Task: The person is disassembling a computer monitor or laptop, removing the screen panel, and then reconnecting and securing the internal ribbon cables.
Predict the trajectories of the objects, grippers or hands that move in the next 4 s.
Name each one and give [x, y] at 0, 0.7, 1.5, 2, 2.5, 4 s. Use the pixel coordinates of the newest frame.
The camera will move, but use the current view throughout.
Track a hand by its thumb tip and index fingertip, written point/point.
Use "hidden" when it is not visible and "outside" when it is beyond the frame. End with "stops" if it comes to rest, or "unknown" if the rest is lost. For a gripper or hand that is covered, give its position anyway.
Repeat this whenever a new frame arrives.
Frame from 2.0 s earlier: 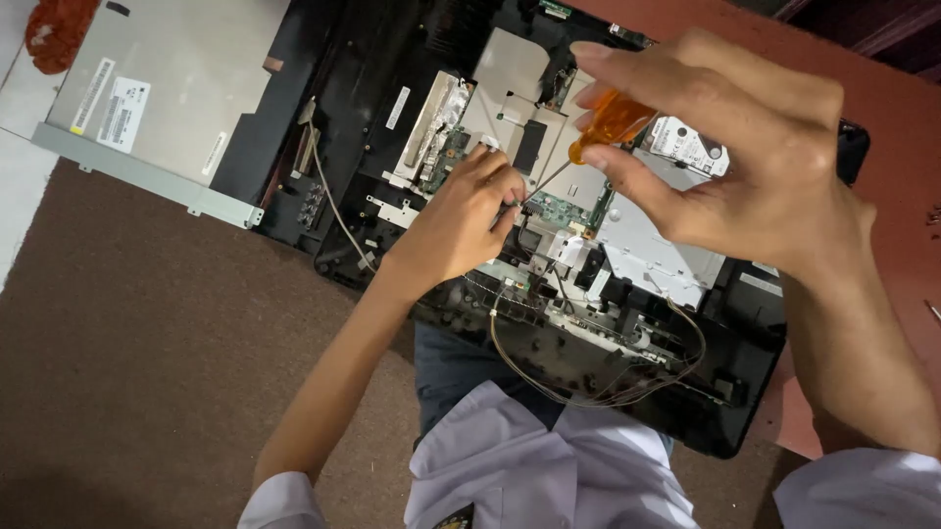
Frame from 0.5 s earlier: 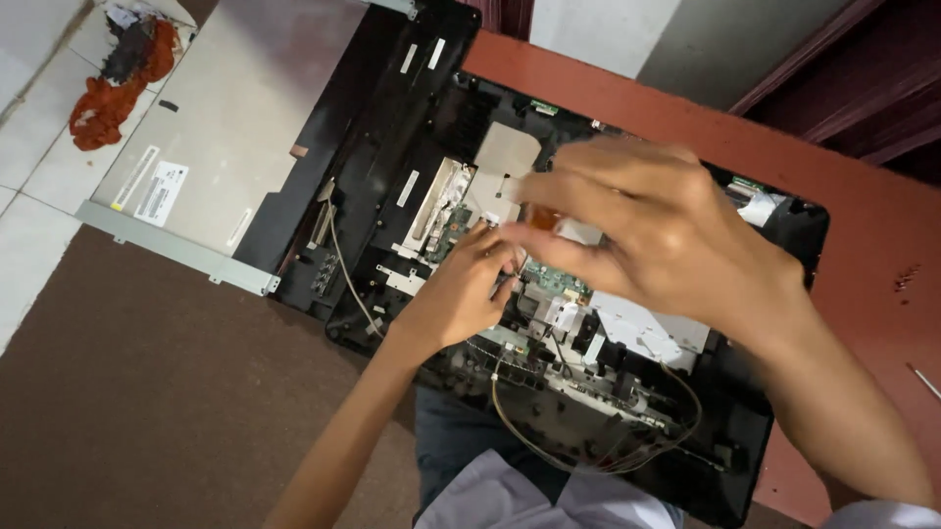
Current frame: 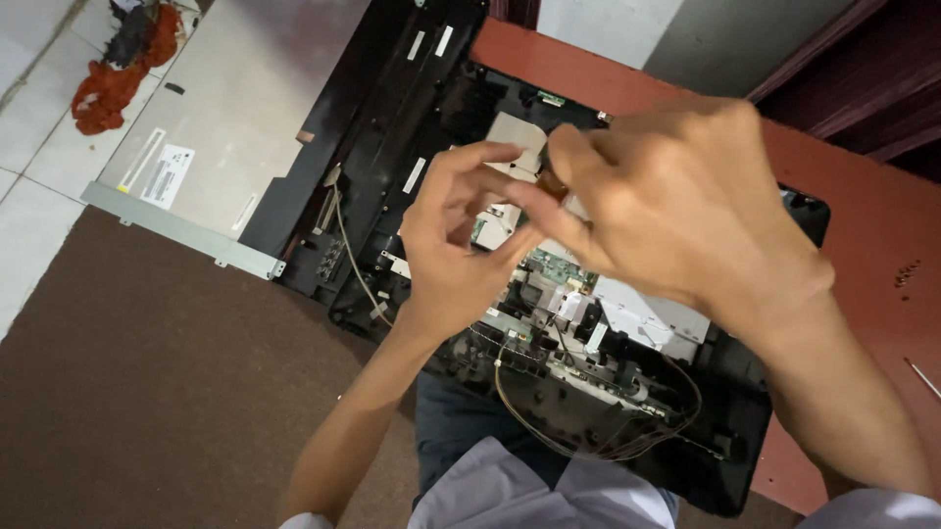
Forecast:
orange-handled screwdriver: [550, 187] [543, 215] [543, 218] [543, 210] [546, 193] [534, 213]
left hand: [557, 219]/[516, 152] [584, 269]/[511, 143] [562, 234]/[528, 126] [566, 261]/[521, 131] [577, 265]/[525, 126] [546, 246]/[510, 125]
right hand: [512, 184]/[590, 170] [544, 241]/[528, 184] [559, 208]/[534, 195] [540, 226]/[533, 180] [559, 204]/[545, 151] [588, 195]/[539, 181]

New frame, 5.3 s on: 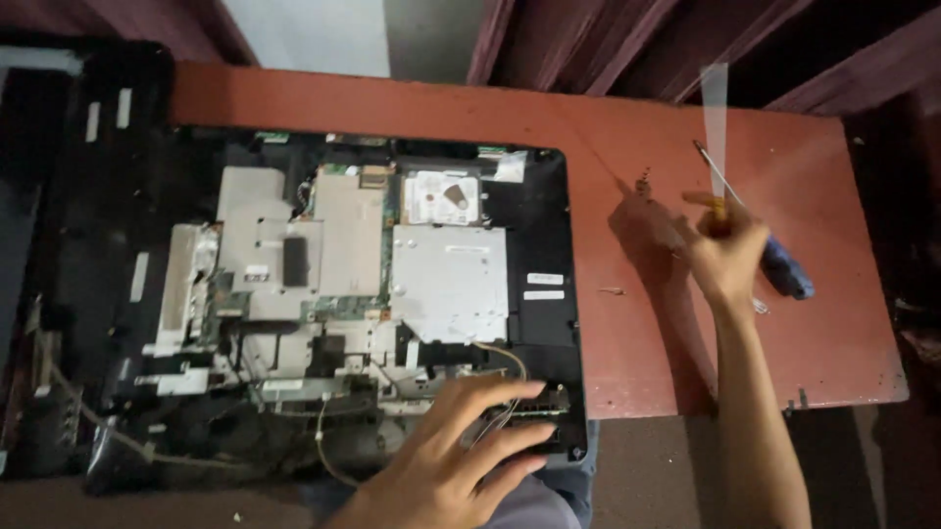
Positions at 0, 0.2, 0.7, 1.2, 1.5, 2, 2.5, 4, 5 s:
orange-handled screwdriver: [718, 198] [666, 191] [678, 223] [487, 402] [437, 418] [630, 331] [631, 325] [677, 340] [444, 321]
bundle of thin multicolored cables: [478, 436] [469, 455] stops
left hand: [538, 462]/[549, 426] [505, 455]/[507, 428] [489, 418]/[484, 378] [445, 417]/[447, 398] [346, 428]/[340, 416] [232, 453]/[201, 446] [247, 449]/[201, 450] [236, 481]/[214, 471] [250, 466]/[212, 447]
right hand: [681, 218]/[682, 205] [656, 210]/[655, 196] [658, 216]/[645, 255] [444, 412]/[429, 406] [458, 436]/[440, 380] [657, 327]/[634, 305] [670, 319]/[656, 318] [696, 311]/[699, 336] [477, 282]/[496, 225]

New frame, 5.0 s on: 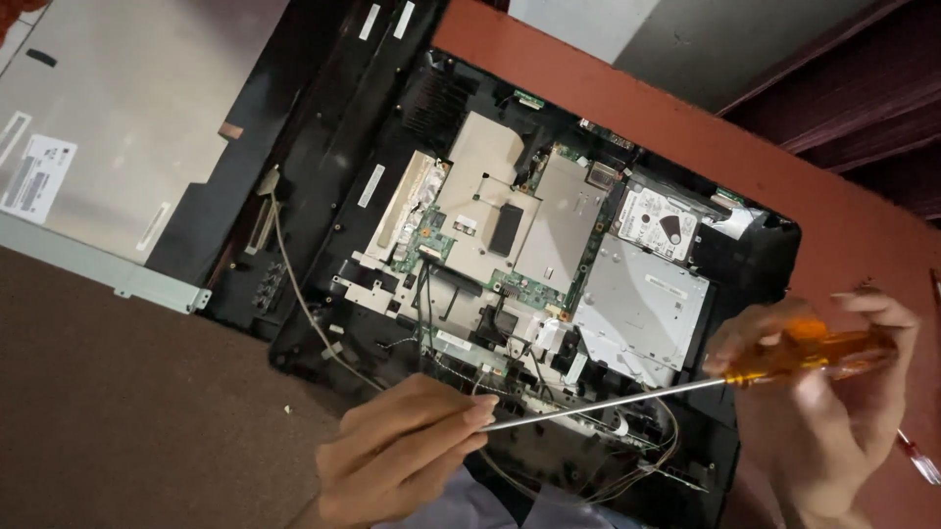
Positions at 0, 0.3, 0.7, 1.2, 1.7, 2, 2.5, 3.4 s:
orange-handled screwdriver: [720, 381] [734, 359] [735, 349] [547, 142] [549, 113] [483, 145] [439, 145] [427, 160]
left hand: [488, 438]/[484, 413] [508, 432]/[495, 407] [493, 442]/[455, 361] [400, 203]/[425, 172] [427, 193]/[426, 180] [430, 194]/[436, 190] stops
right hand: [815, 369]/[839, 312] [789, 344]/[867, 298] [774, 353]/[806, 316] [536, 159]/[568, 93] [537, 142]/outside [468, 170]/[511, 27] [434, 171]/[436, 48] [424, 182]/[417, 68]

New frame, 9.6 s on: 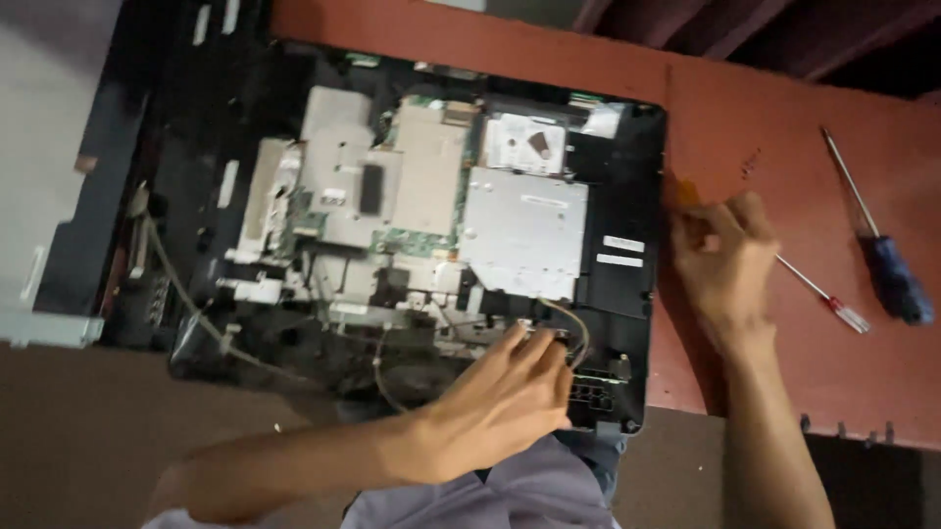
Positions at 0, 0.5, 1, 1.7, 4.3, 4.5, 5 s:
orange-handled screwdriver: [684, 188] [668, 201] stops
silver LCD screen panel: [51, 162] [51, 162] [51, 162] [51, 162] outside outside outside
bundle of thin multicolored cables: [566, 370] [531, 395] outside outside [359, 467] [346, 468] [346, 468]
left hand: [563, 417]/[551, 368] [526, 407]/[520, 405] outside [57, 405]/outside outside outside outside
right hand: [688, 216]/[690, 215] [688, 215]/[694, 209] [556, 448]/[506, 400] [584, 426]/[606, 354] [545, 347]/[530, 335] [540, 339]/[528, 308] [571, 419]/[563, 279]

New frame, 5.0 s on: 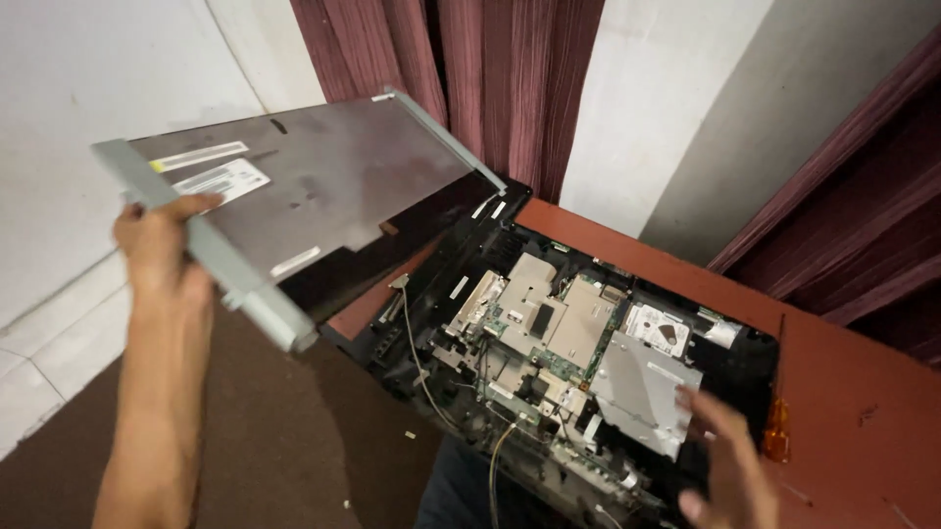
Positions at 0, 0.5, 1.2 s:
silver LCD screen panel: [309, 198] [346, 298] [668, 260]
left hand: [219, 196]/[169, 185] [215, 311]/[144, 251] [532, 161]/[526, 139]
right hand: [687, 491]/[694, 397] [560, 242]/[588, 218] [796, 331]/[840, 323]

